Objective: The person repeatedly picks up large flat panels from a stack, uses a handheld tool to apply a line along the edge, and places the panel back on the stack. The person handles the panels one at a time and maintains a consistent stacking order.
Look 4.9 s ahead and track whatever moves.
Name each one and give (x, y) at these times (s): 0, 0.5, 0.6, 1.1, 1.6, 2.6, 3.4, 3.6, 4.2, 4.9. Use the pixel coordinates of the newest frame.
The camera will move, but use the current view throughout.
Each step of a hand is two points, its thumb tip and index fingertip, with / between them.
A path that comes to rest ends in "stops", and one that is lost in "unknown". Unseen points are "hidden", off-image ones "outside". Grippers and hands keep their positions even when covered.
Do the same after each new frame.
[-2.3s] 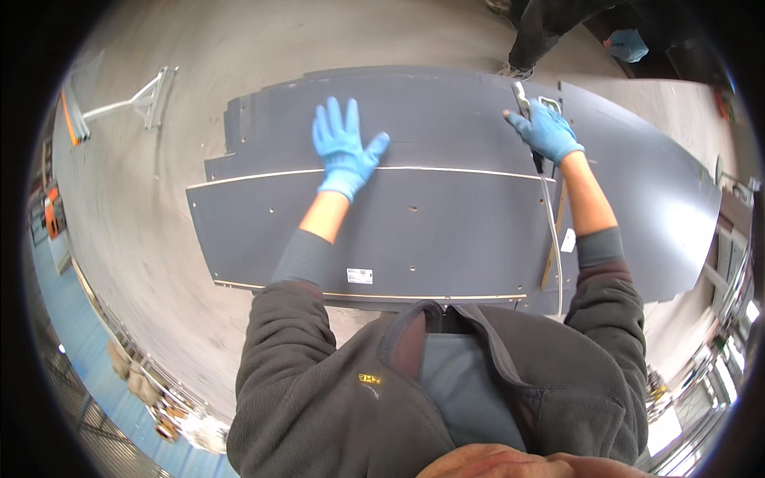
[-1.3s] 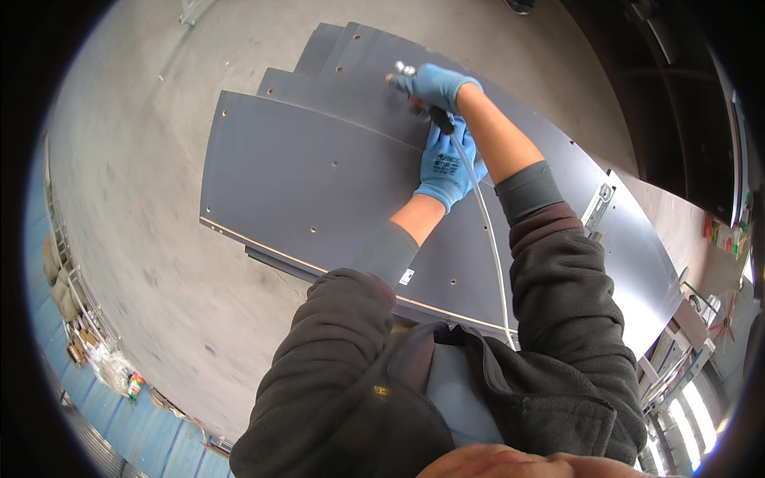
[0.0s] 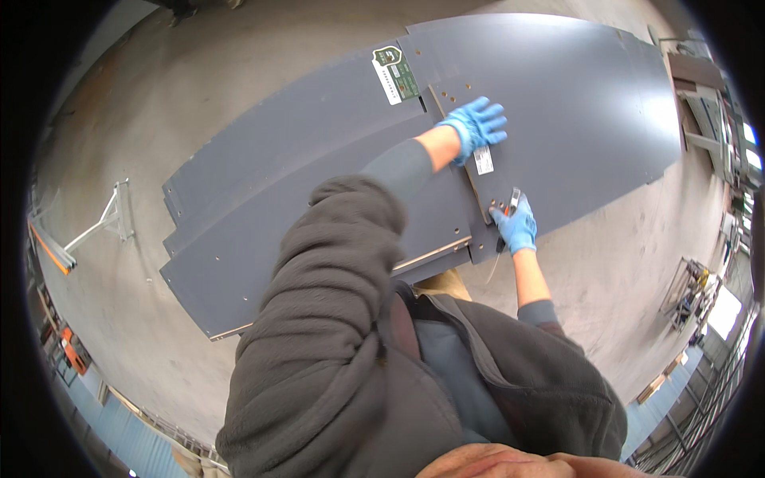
air blow gun with orange trigger and hose: (509, 215) (514, 214) (490, 212) (400, 229) (367, 231) (562, 217) (545, 250) (533, 238) (525, 226) (507, 226)
small gray panel with white label: (472, 155) (435, 96) (359, 93) (218, 180) (207, 202) (328, 171) (482, 165) (471, 166) (478, 192) (481, 190)
long narrow gray panel: hidden hidden hidden hidden (236, 24) (236, 24) (236, 24) (236, 24) (236, 24) (308, 132)
left hand: (453, 160)/(500, 135) (417, 114)/(445, 72) (350, 113)/(359, 61) (223, 202)/(204, 163) (209, 222)/(194, 182) (319, 196)/(312, 133) (459, 163)/(502, 154) (458, 158)/(493, 157) (472, 187)/(501, 177) (319, 148)/(296, 93)
right hand: (492, 210)/(514, 197) (494, 203)/(505, 204) (469, 203)/(482, 204) (375, 237)/(400, 226) (342, 235)/(366, 227) (565, 192)/(551, 197) (544, 228)/(535, 233) (530, 216)/(522, 226) (516, 207)/(511, 215) (497, 209)/(492, 212)

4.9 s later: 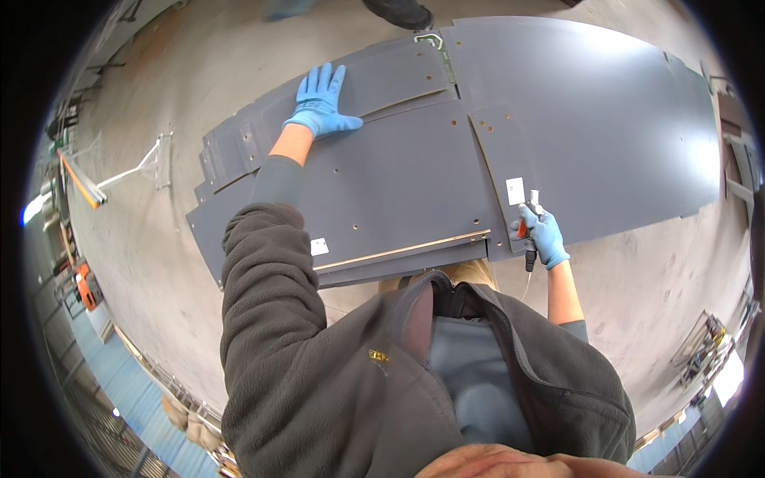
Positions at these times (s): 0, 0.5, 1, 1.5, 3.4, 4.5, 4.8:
air blow gun with orange trigger and hose: (530, 227) (535, 206) (498, 188) (562, 225) (276, 138) (245, 163) (250, 169)
small gray panel with white label: (508, 185) (505, 182) (485, 172) (492, 176) stops
long narrow gray panel: (341, 98) (397, 68) (572, 74) (582, 128) hidden hidden hidden
left hand: (355, 121)/(341, 67) (403, 90)/(389, 28) (523, 99)/(571, 82) (527, 164)/(566, 166) (340, 121)/(357, 102) (301, 153)/(306, 127) (317, 144)/(326, 124)
right hand: (521, 206)/(517, 210) (516, 207)/(536, 205) (494, 191)/(508, 188) (555, 199)/(549, 218) (245, 142)/(281, 152) (219, 165)/(247, 170) (222, 170)/(248, 171)

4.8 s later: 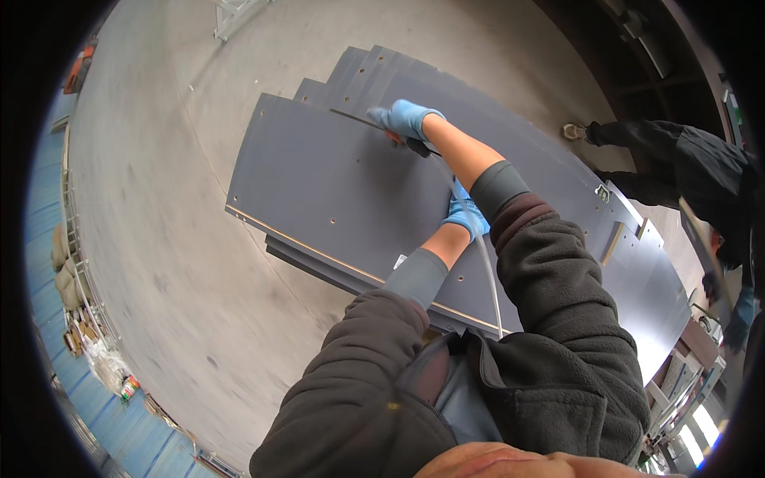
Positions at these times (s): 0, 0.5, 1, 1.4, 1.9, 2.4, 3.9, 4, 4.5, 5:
air blow gun with orange trigger and hose: (400, 131) (440, 195) (545, 302) (587, 357) (567, 386) (580, 380) (624, 383) (628, 385) (607, 379) (612, 376)
medium gray rectangular panel: hidden (594, 296) (594, 296) (594, 296) (594, 296) (594, 296) (594, 296) (594, 296) (564, 277) (619, 334)
medium gray rectangular panel: hidden (636, 346) (636, 346) (636, 346) (636, 346) (631, 343) (661, 353) stops
left hand: (474, 175)/(487, 163) (491, 195)/(486, 157) (473, 200)/(474, 146) (522, 268)/(534, 230) (552, 357)/(561, 331) (592, 361)/(588, 340) (631, 373)/(627, 373) (621, 362)/(617, 360) (537, 354)/(529, 348) (572, 381)/(570, 372)
right hand: (373, 99)/(392, 129) (429, 170)/(451, 172) (549, 275)/(539, 304) (602, 344)/(581, 351) (571, 381)/(569, 381) (582, 374)/(584, 366) (624, 382)/(625, 376) (629, 383)/(629, 380) (604, 382)/(602, 376) (608, 383)/(606, 380)

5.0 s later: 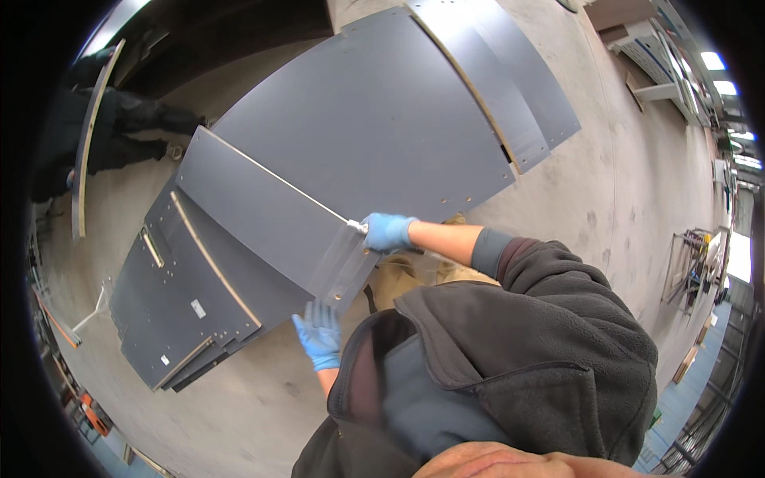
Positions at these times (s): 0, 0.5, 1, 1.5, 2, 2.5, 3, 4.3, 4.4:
air blow gun with orange trigger and hose: (368, 232) (551, 155) (569, 127) (573, 129) (587, 127) (529, 107) (546, 135) (338, 249) (324, 255)
small gray panel with white label: (197, 302) (197, 302) (197, 302) (197, 302) (197, 302) (197, 302) (197, 302) (215, 303) (224, 303)
long narrow gray panel: (213, 272) (213, 272) hidden hidden hidden hidden hidden (214, 270) (227, 266)
medium gray rectangular panel: (273, 215) (443, 114) (498, 80) (503, 84) (508, 74) (526, 64) (526, 64) hidden hidden
medium gray rectangular panel: (88, 137) (88, 137) (88, 137) (88, 137) (88, 137) (459, 55) (473, 78) hidden hidden
left hand: (295, 312)/(312, 296) (469, 138)/(460, 141) (514, 93)/(493, 87) (510, 112)/(482, 90) (464, 110)/(445, 111) (505, 135)/(504, 133) (533, 167)/(534, 167) (286, 283)/(252, 299) (310, 273)/(271, 286)
right hand: (365, 250)/(370, 245) (545, 163)/(536, 157) (565, 131)/(560, 121) (573, 130)/(567, 123) (585, 129)/(582, 127) (516, 106)/(511, 103) (543, 140)/(536, 126) (329, 263)/(326, 252) (313, 267)/(315, 255)

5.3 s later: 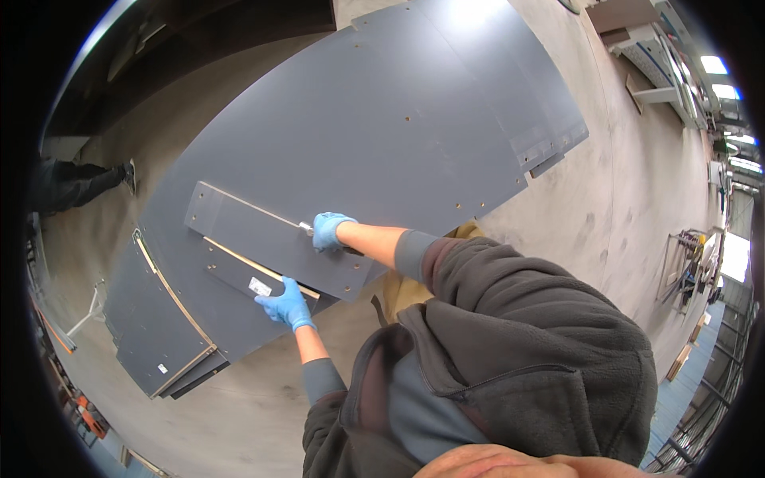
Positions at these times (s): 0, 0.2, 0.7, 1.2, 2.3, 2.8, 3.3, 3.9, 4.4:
air blow gun with orange trigger and hose: (320, 234) (366, 204) (518, 114) (553, 78) (544, 53) (539, 52) (550, 42) (567, 161) (558, 164)
small gray panel with white label: (257, 278) (286, 247) (457, 113) (506, 100) (557, 48) (547, 46) (555, 36) (562, 46) (562, 46)
long narrow gray panel: (275, 239) (316, 208) (467, 99) (527, 66) (485, 54) stops
left hand: (284, 277)/(257, 298) (311, 247)/(278, 263) (467, 146)/(420, 142) (508, 146)/(473, 123) (558, 73)/(532, 56) (569, 88)/(555, 66) (573, 70)/(565, 49) (544, 84)/(543, 53) (548, 88)/(543, 54)
right hand: (323, 249)/(326, 243) (367, 219)/(367, 217) (510, 122)/(510, 123) (551, 85)/(550, 86) (542, 53)/(539, 52) (539, 56)/(535, 52) (546, 41)/(547, 47) (565, 145)/(556, 164) (559, 154)/(542, 166)

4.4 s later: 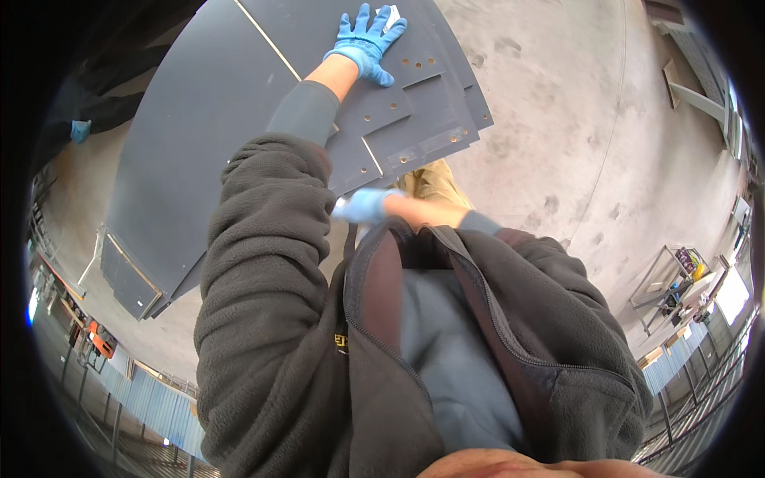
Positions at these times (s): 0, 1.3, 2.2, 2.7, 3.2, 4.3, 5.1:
air blow gun with orange trigger and hose: (353, 209) (381, 201) (339, 53) outside (486, 53) (407, 9) (372, 49)
small gray panel with white label: (390, 24) (391, 29) (378, 10) (378, 10) (378, 10) (389, 13) (375, 17)
left hand: (388, 86)/(402, 24) (388, 86)/(400, 27) (401, 86)/(395, 39) (392, 85)/(408, 28) (391, 84)/(406, 28) (342, 45)/(309, 18) (331, 104)/(286, 92)
right hand: (335, 209)/(343, 204) (388, 210)/(366, 209) (322, 60)/(345, 50) outside (465, 53)/(479, 66) (391, 19)/(412, 2) (350, 68)/(367, 56)

